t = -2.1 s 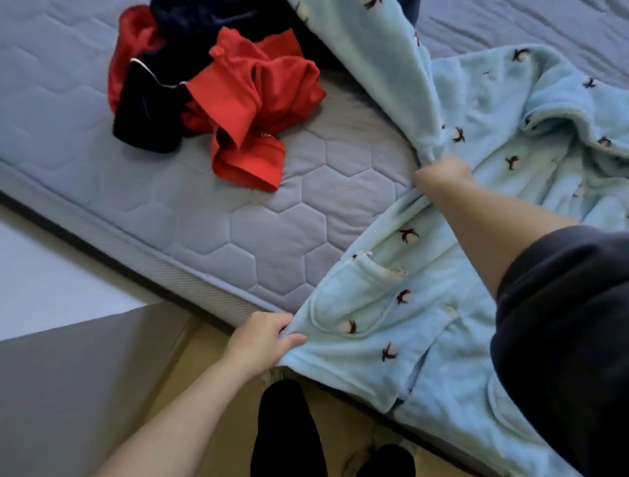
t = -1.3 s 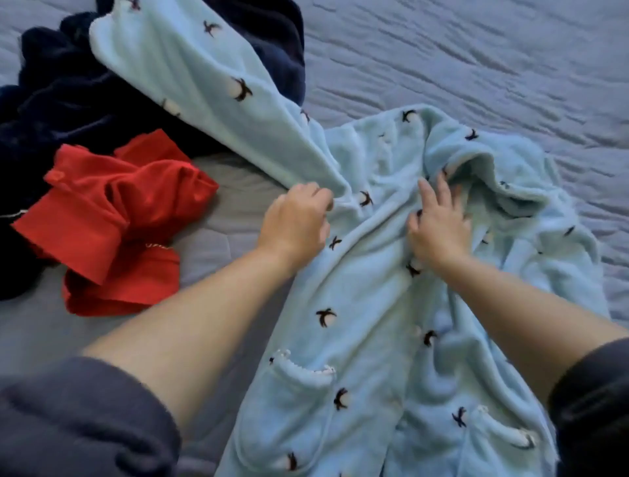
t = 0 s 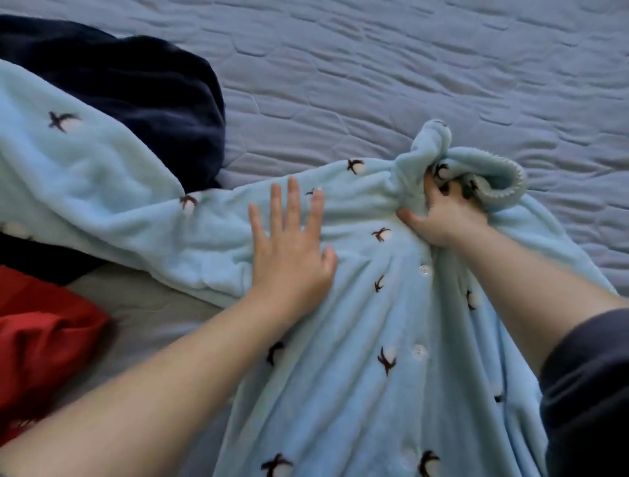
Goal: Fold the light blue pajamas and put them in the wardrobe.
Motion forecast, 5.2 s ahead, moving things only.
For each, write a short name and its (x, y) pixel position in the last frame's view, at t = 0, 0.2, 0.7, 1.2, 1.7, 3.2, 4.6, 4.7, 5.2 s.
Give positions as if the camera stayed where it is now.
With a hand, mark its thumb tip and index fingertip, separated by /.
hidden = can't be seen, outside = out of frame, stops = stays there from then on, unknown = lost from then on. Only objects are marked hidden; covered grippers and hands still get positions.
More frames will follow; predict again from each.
light blue fleece pajama top: (413, 374) (408, 377) (386, 412) (432, 441) outside (604, 392) (499, 424) (487, 423) (531, 476)
left hand: (323, 243)/(310, 189) (354, 279)/(333, 239) (365, 317)/(350, 270) outside outside outside/(615, 228) outside outside outside
right hand: (396, 209)/(427, 161) (399, 209)/(428, 161) (554, 381)/(548, 326) outside outside outside outside/(618, 397) outside/(619, 389) outside

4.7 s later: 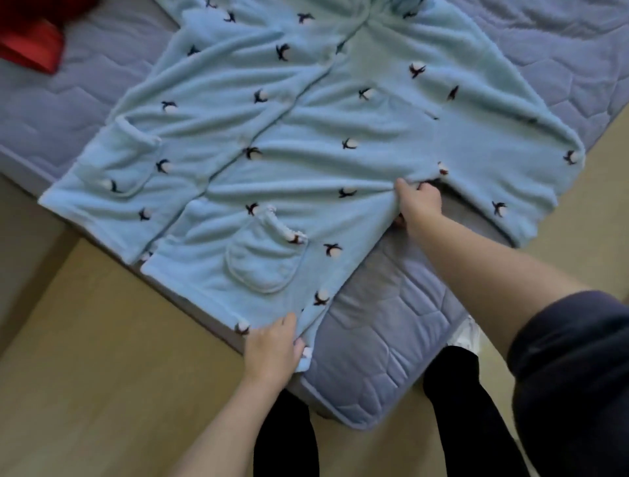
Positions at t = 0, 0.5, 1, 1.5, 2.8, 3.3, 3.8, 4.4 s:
light blue fleece pajama top: (277, 128) (272, 141) (276, 148) (276, 144) (254, 136) (257, 139) (257, 145) (256, 137)
left hand: (301, 359)/(292, 342) (291, 355)/(288, 359) (309, 367)/(312, 380) (216, 381)/(217, 389) (96, 199)/(91, 179) (140, 276)/(138, 269) (155, 288)/(158, 278) (148, 227)/(151, 228)
right hand: (397, 178)/(403, 185) (329, 307)/(328, 307) (332, 339)/(331, 334) (325, 397)/(346, 383) (182, 254)/(201, 257) (206, 272)/(187, 271) (210, 276)/(195, 272) (225, 223)/(225, 226)

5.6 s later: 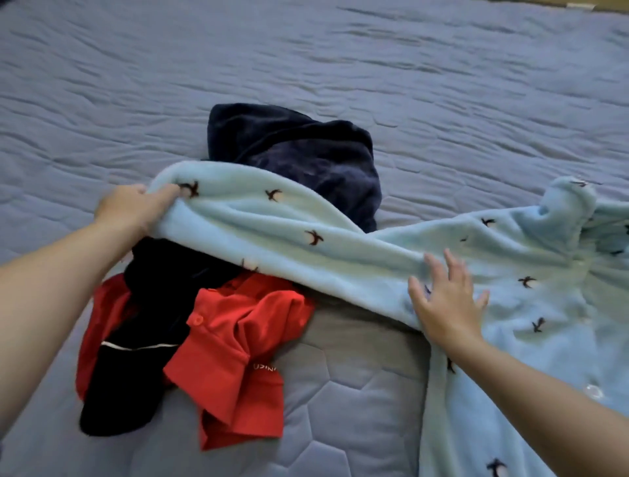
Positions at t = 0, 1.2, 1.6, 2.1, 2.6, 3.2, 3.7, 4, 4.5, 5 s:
light blue fleece pajama top: (560, 369) (525, 351) (534, 340) outside outside (610, 449) (603, 421) (574, 400) (567, 394) (589, 422)
left hand: (183, 184)/(158, 199) (190, 148)/(169, 139) (199, 192)/(196, 192) (435, 179)/(394, 135) outside (533, 446)/(532, 439) (464, 372)/(444, 351) (448, 367)/(433, 348) (447, 367)/(432, 340) (509, 376)/(485, 330)
right hand: (413, 276)/(426, 253) (422, 200)/(428, 196) (364, 242)/(385, 208) (450, 243)/(422, 243) outside outside (510, 277)/(516, 256) (460, 236)/(465, 244) (463, 261)/(455, 229) (561, 362)/(575, 324)

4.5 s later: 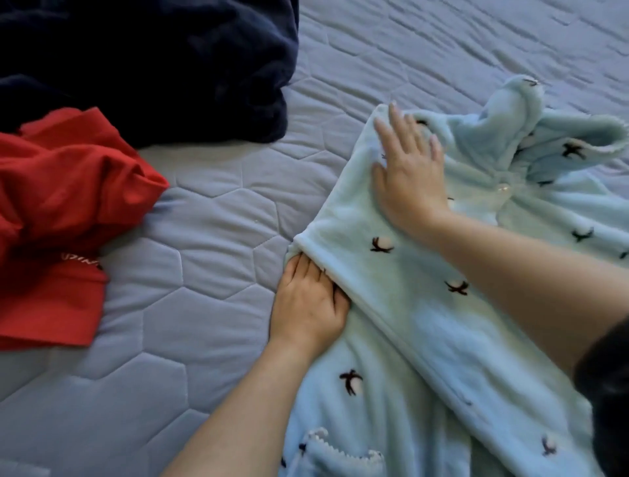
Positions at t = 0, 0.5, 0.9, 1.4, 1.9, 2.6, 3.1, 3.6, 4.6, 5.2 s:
light blue fleece pajama top: (457, 320) (474, 350) (478, 362) (541, 407) outside (606, 319) outside (619, 392) (494, 381) (463, 355)
left hand: (338, 286)/(331, 258) (400, 295)/(389, 248) (458, 295)/(443, 247) outside/(566, 471) outside outside outside outside (535, 365)/(496, 310) (488, 273)/(459, 231)
right hand: (380, 163)/(378, 121) (461, 288)/(486, 251) (583, 413)/(596, 426) outside outside outside outside outside outside (599, 257)/(602, 222)

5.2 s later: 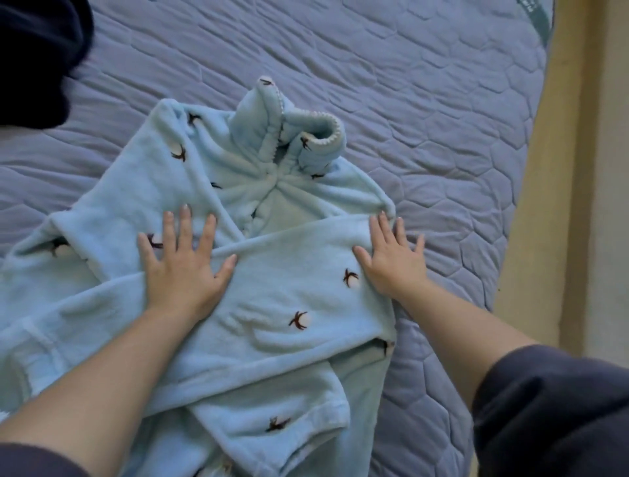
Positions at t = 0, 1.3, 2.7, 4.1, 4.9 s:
light blue fleece pajama top: (211, 329) (228, 297) (178, 354) (183, 346) (151, 389)
left hand: (232, 253)/(209, 214) (225, 264)/(209, 224) (108, 364)/(77, 319) (3, 362)/(9, 314) outside
right hand: (356, 244)/(373, 213) (309, 114)/(313, 107) (323, 339)/(339, 305) (255, 423)/(277, 378) outside

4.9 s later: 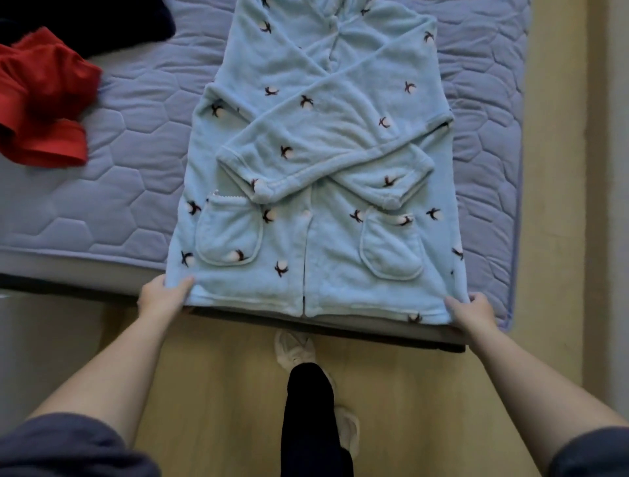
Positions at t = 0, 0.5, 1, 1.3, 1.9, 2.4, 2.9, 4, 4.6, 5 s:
light blue fleece pajama top: (314, 157) (319, 206) (318, 254) (335, 88) (332, 95) (340, 160) (335, 167) (335, 168) (330, 171) (312, 202)
left hand: (192, 277)/(185, 280) (176, 348)/(165, 343) (105, 291)/(120, 282) outside (287, 174)/(307, 116) (281, 228)/(294, 206) (276, 215)/(280, 185) (235, 166)/(212, 146) (296, 208)/(286, 217) (251, 231)/(242, 242)
right hand: (446, 299)/(453, 302) (458, 370)/(462, 362) (533, 336)/(525, 323) outside (403, 174)/(390, 129) (373, 255)/(383, 241) (350, 239)/(356, 209) (432, 201)/(452, 187) (434, 214)/(442, 224) (444, 223)/(475, 217)

